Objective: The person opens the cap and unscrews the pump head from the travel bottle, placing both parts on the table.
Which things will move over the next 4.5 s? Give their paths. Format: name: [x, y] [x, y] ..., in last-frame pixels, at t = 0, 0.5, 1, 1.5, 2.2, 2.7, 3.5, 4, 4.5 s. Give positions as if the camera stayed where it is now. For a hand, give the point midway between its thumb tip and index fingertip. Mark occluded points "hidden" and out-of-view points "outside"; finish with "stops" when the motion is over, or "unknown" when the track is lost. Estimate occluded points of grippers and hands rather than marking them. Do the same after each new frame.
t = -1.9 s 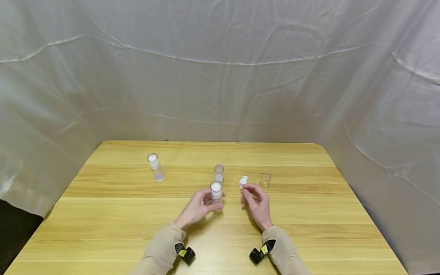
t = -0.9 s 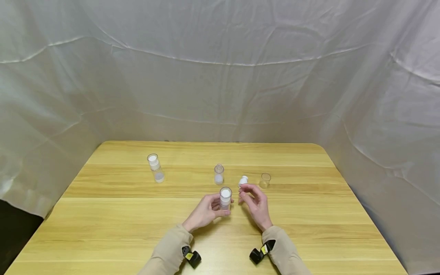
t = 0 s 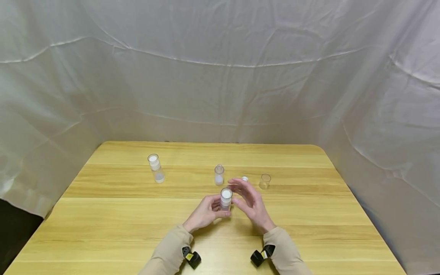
clear plastic cap: [226, 196] [226, 196] [226, 196] [227, 196] [227, 193] [236, 186] [268, 179] [273, 188] [272, 192]
right hand: [234, 190] [227, 197] [226, 198] [226, 198] [227, 196] [234, 188] [265, 180] [272, 188] [271, 193]

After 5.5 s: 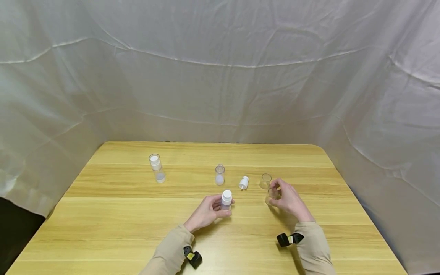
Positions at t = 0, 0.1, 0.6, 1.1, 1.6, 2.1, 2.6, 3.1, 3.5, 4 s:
right hand: [271, 196] [271, 196] [271, 197] [271, 196] [262, 181] [234, 190] [227, 197] [225, 197] stops

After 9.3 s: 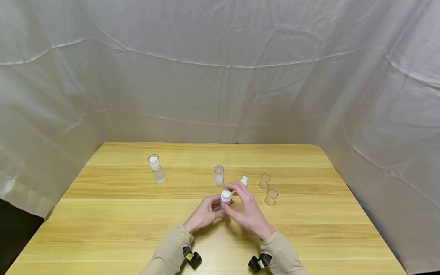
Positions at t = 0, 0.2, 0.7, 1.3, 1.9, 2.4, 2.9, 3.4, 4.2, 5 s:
white pump head: [225, 198] [225, 198] [225, 198] [225, 198] [226, 197] [226, 194] [232, 187] [240, 187] [244, 197] [244, 198]
right hand: [223, 197] [223, 197] [223, 198] [223, 197] [223, 197] [227, 194] [232, 187] [241, 187] [243, 197] [244, 199]

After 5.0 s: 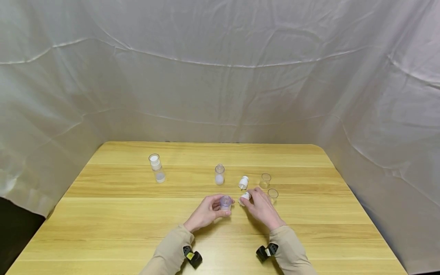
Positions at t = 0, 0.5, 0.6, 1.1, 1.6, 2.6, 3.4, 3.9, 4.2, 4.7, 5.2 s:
clear travel bottle body: [225, 205] [225, 205] [225, 205] [225, 206] [226, 205] [220, 190] stops
left hand: [233, 207] [233, 207] [233, 206] [233, 206] [233, 206] [226, 190] [223, 187] [212, 178] [187, 169] [154, 164] [159, 167]
right hand: [245, 199] [245, 196] [244, 195] [246, 190] stops

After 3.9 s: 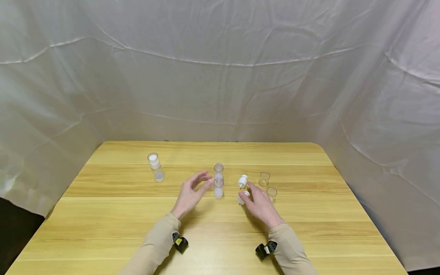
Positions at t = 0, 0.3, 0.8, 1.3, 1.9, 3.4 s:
left hand: [211, 177] [186, 168] [153, 163] [158, 166] [160, 167] [164, 170]

